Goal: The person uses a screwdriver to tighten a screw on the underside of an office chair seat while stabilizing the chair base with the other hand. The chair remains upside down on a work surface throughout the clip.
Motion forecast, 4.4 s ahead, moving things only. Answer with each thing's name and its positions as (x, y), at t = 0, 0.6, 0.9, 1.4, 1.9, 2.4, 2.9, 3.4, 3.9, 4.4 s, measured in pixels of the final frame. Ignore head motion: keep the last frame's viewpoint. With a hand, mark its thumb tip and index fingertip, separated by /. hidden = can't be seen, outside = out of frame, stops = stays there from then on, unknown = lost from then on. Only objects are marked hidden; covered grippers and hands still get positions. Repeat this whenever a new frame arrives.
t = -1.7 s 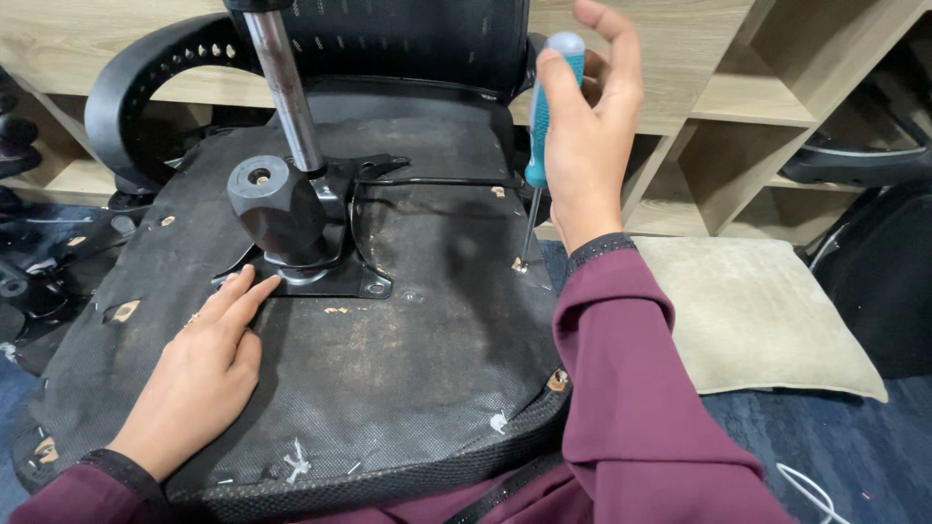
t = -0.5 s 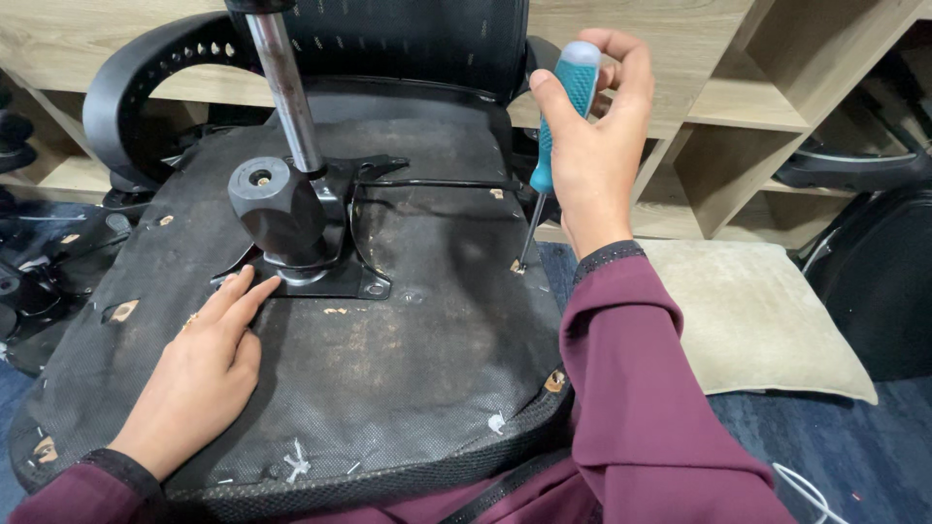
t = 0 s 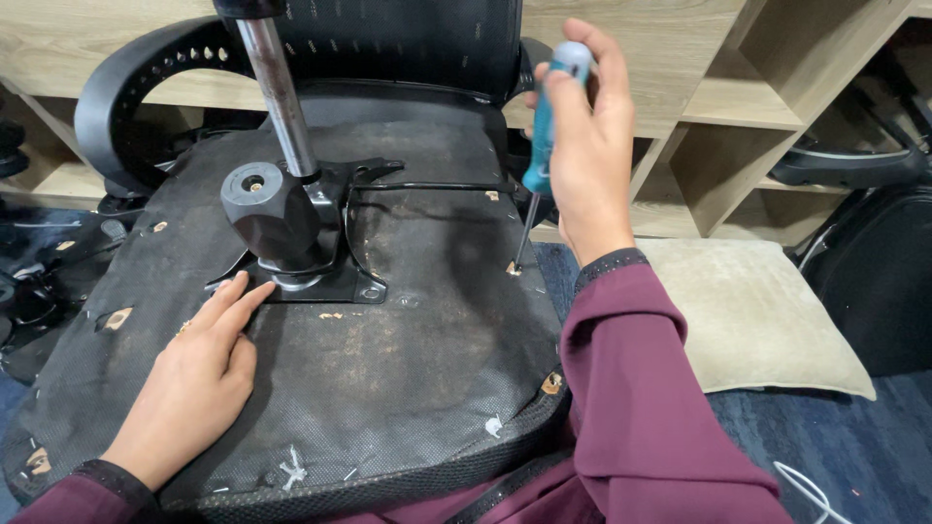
right hand: (550, 78)/(571, 24) (560, 71)/(581, 19) (559, 76)/(578, 42) (554, 70)/(580, 39) (535, 66)/(575, 43) (549, 77)/(593, 54) (550, 75)/(579, 48) (555, 80)/(582, 47) (541, 81)/(578, 45) (556, 84)/(583, 27)

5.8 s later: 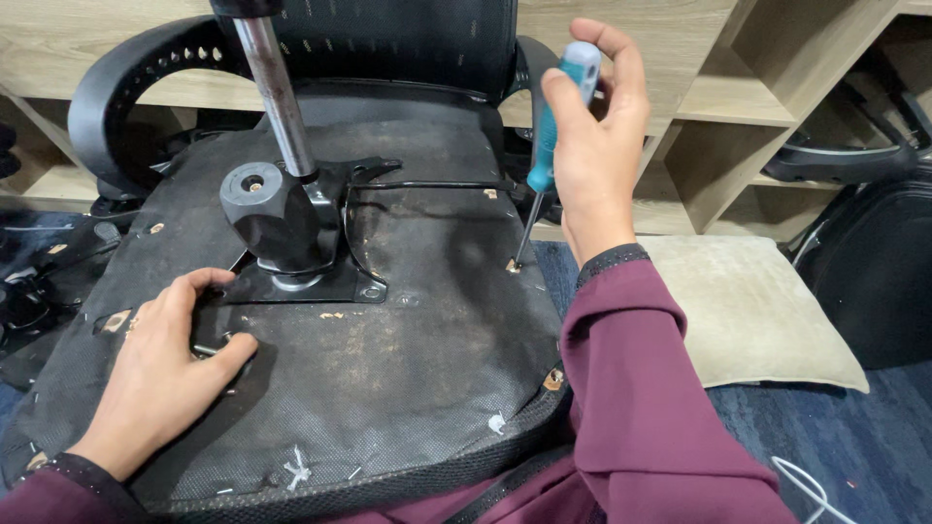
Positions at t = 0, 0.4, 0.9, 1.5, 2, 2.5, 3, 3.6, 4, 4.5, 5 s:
black chair tilt mechanism with gas cylinder: (303, 220) (313, 223) (322, 222) (315, 224) stops
left hand: (246, 341)/(220, 279) (252, 336)/(206, 294) (242, 338)/(210, 301) (234, 335)/(217, 291) (235, 335)/(220, 290) (236, 335)/(223, 290) (236, 337)/(223, 293) (252, 332)/(227, 288) (273, 329)/(243, 289) (274, 332)/(243, 296) (289, 311)/(261, 270)
right hand: (552, 77)/(575, 32) (567, 77)/(588, 33) (552, 74)/(536, 20) (559, 58)/(529, 38) (549, 78)/(550, 44) (573, 81)/(579, 37) (573, 75)/(601, 37) (562, 91)/(588, 44) (550, 90)/(566, 56) (564, 97)/(573, 61) (540, 90)/(582, 45)

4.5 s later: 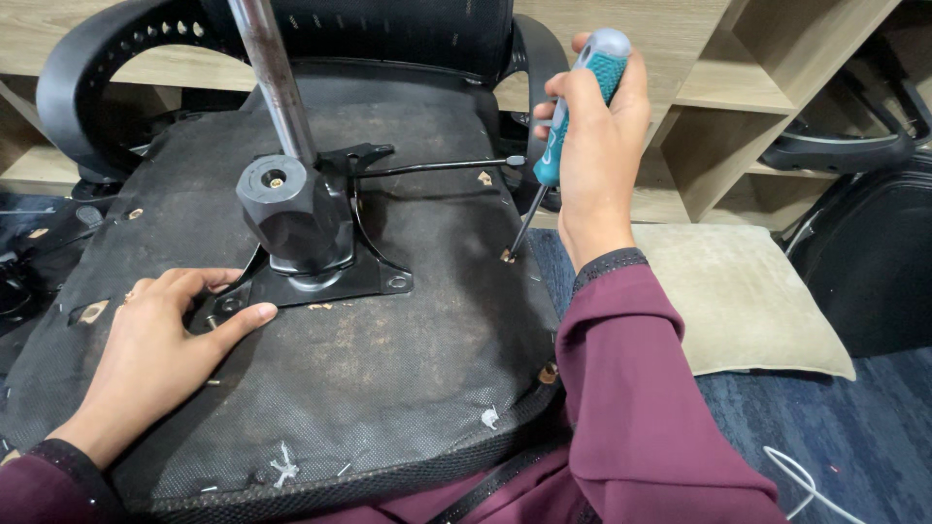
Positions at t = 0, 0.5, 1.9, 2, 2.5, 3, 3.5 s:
teal-handled screwdriver: (558, 138) (556, 137) (543, 140) (545, 140) (553, 139) (539, 133) (542, 134)
left hand: (265, 319)/(231, 281) (282, 297)/(252, 256) (383, 301)/(396, 266) (379, 309)/(397, 262) (245, 315)/(214, 276) (251, 321)/(228, 289) (243, 318)/(221, 285)
right hand: (570, 77)/(579, 38) (545, 69)/(591, 21) (537, 72)/(575, 32) (552, 59)/(577, 14) (560, 61)/(591, 19) (542, 62)/(575, 4) (541, 63)/(584, 22)

